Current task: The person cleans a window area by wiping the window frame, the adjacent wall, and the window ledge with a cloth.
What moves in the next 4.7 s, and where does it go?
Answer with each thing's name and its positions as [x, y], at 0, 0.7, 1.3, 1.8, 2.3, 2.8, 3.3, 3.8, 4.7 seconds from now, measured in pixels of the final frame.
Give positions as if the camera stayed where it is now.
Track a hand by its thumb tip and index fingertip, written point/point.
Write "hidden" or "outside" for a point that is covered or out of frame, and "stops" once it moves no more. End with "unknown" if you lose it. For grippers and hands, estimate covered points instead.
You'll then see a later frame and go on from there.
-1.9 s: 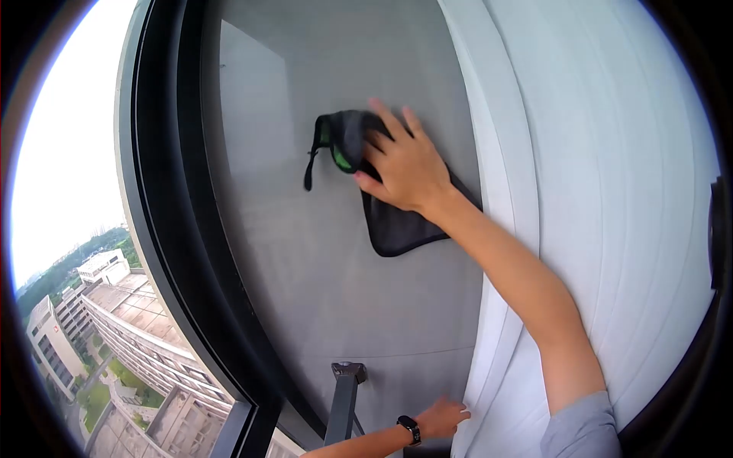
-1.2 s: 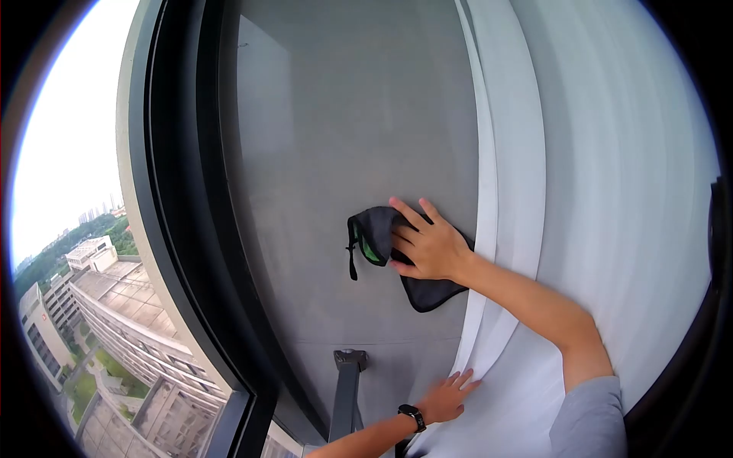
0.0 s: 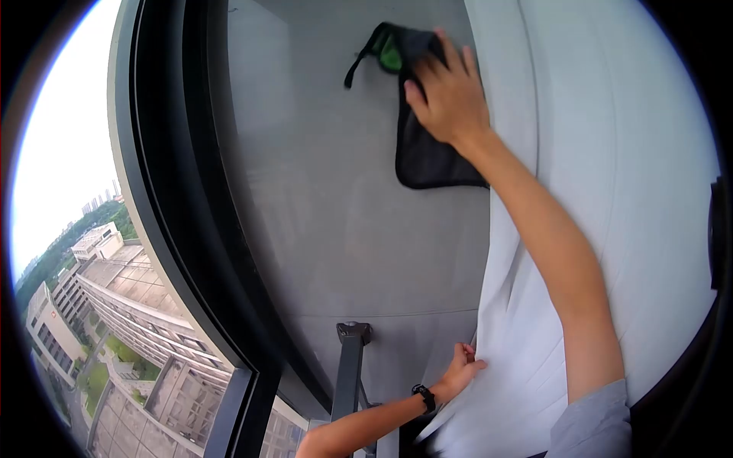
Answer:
dark gray and green cleaning cloth: [426, 114] [346, 201] [288, 244] [424, 102] [421, 203] [401, 178] [552, 137] [565, 232] [569, 227]
white sheer curtain: [596, 212] [595, 190] [579, 203] [616, 185] [631, 225] [624, 217] [653, 261] [617, 260] [617, 260]
left hand: [482, 363]/[474, 351] [501, 396]/[512, 377] [504, 399]/[510, 379] [507, 395]/[521, 364] [504, 411]/[517, 374] [497, 409]/[509, 383] [493, 404]/[505, 387] [487, 394]/[499, 380] [426, 353]/[441, 331]
right hand: [409, 85]/[413, 60] [318, 186]/[312, 170] [252, 246]/[258, 237] [402, 51]/[415, 52] [382, 175]/[406, 180] [361, 147]/[385, 153] [555, 85]/[557, 92] [571, 204]/[580, 193] [577, 199]/[582, 192]

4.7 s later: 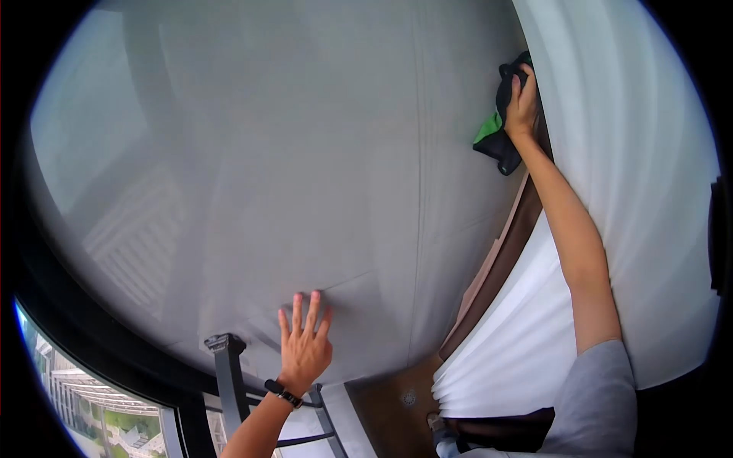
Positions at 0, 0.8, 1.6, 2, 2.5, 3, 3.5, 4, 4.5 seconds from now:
dark gray and green cleaning cloth: [506, 118] [497, 95] [409, 147] [405, 160] [350, 240] [345, 304] [331, 303] [308, 289] [295, 328]
left hand: [320, 341]/[329, 311] [320, 334]/[332, 299] [326, 337]/[326, 315] [322, 333]/[321, 313] [320, 334]/[320, 315] [345, 352]/[347, 345] [346, 341]/[351, 318] [343, 309]/[319, 281] [298, 322]/[280, 319]
right hand: [511, 73]/[519, 62] [499, 70]/[505, 54] [396, 139]/[402, 92] [390, 159]/[396, 112] [337, 248]/[328, 223] [344, 316]/[344, 310] [329, 311]/[324, 300] [323, 295]/[313, 281] [353, 300]/[340, 306]

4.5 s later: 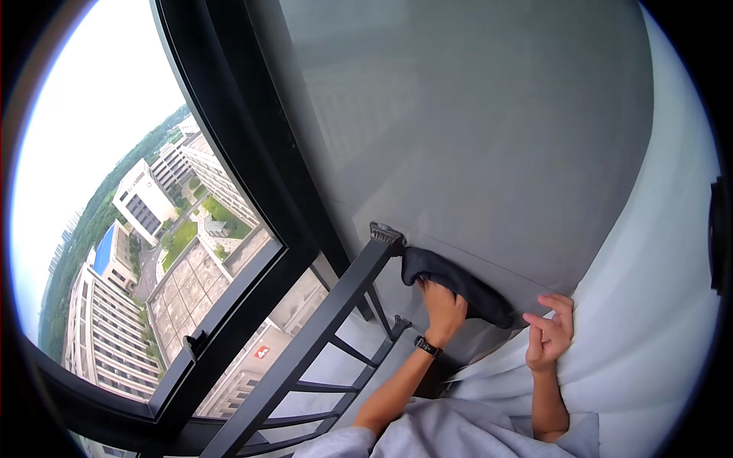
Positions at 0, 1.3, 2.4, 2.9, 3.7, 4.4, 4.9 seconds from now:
dark gray and green cleaning cloth: [456, 286] [396, 354] [321, 430] outside outside [323, 451] outside
left hand: [464, 285]/[453, 268] [405, 364]/[402, 355] [327, 442]/[319, 436] outside outside outside outside
right hand: [536, 322]/[527, 317] [432, 358]/[425, 356] [335, 423]/[340, 423] outside outside [321, 447]/[314, 439] [298, 457]/[298, 451]

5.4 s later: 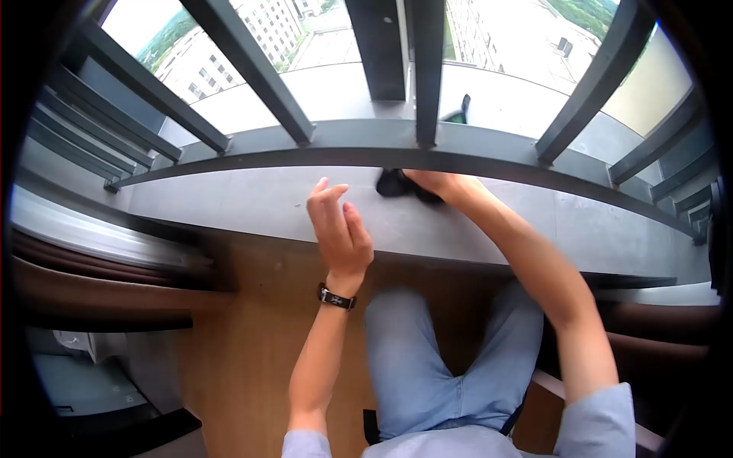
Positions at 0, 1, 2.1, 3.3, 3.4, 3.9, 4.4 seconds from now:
dark gray and green cleaning cloth: [410, 183] [375, 191] [365, 207] [568, 215] [486, 205] [511, 210] [520, 235]
left hand: [344, 205]/[344, 187] [316, 203]/[324, 190] [343, 208]/[337, 191] [358, 205]/[360, 188] [359, 206]/[361, 189] stops
right hand: [401, 161]/[406, 159] [367, 161]/[382, 170] [362, 194]/[374, 196] [567, 189]/[571, 192] [488, 169]/[495, 172] [509, 174]/[512, 175] [509, 218]/[524, 230]

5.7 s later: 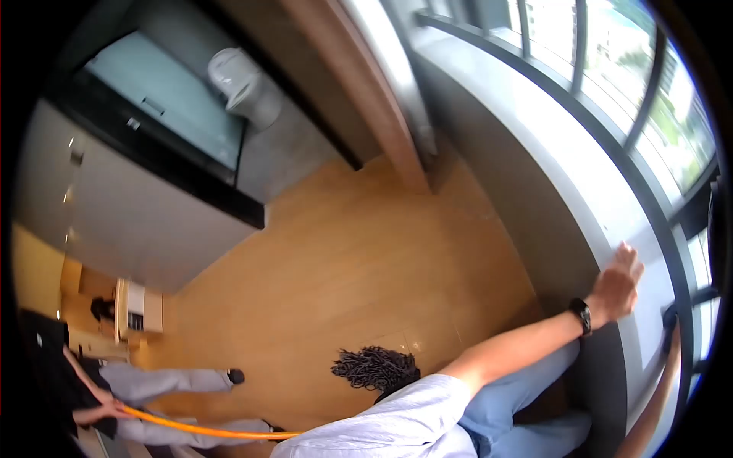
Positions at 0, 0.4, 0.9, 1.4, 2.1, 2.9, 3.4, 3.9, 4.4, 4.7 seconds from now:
dark gray and green cleaning cloth: [670, 318] [648, 375] [686, 307] [696, 320] [662, 354] [652, 342] [643, 352] [634, 361] [632, 372] [661, 297]
left hand: [632, 290]/[638, 261] [629, 283]/[633, 250] [638, 234]/[641, 215] [639, 279]/[634, 249] [636, 283]/[639, 265] [626, 222]/[633, 193] stops
right hand: [685, 310]/[690, 306] [661, 359]/[667, 356] [695, 300]/[697, 274] [703, 303]/[706, 292] [674, 339]/[673, 355] [661, 323]/[663, 324] [654, 325]/[652, 349] [634, 340]/[631, 360] [629, 359]/[625, 381] [677, 276]/[677, 283]

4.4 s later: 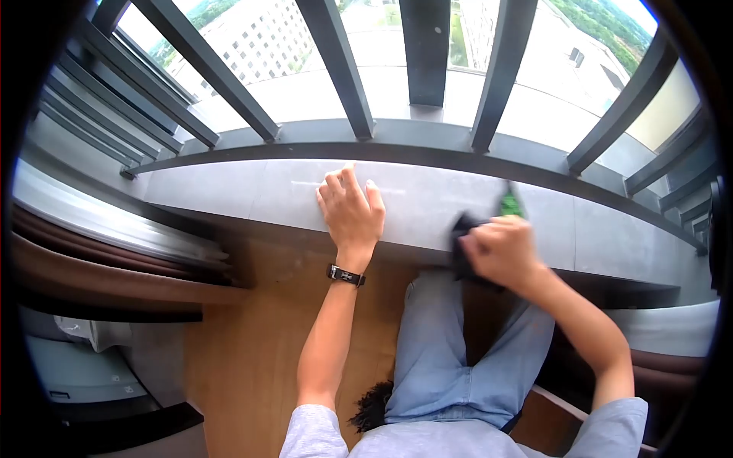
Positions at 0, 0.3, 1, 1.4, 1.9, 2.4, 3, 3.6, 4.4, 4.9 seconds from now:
dark gray and green cleaning cloth: [481, 240] [451, 175] [509, 209] [569, 225] [604, 229] [607, 214] [636, 257] [603, 248] [519, 228] [606, 222]
left hand: [366, 183]/[351, 163] [365, 182]/[353, 165] [365, 184]/[357, 167] [360, 185]/[356, 169] [356, 177]/[350, 163] [353, 176]/[344, 164] [363, 182]/[356, 167] stops
right hand: [466, 240]/[485, 249] [447, 151]/[456, 151] [510, 191]/[511, 192] [574, 198]/[575, 214] [606, 207]/[608, 218] [612, 193]/[613, 201] [640, 239]/[638, 253] [607, 230]/[606, 243] [511, 208]/[522, 221] [610, 200]/[613, 207]

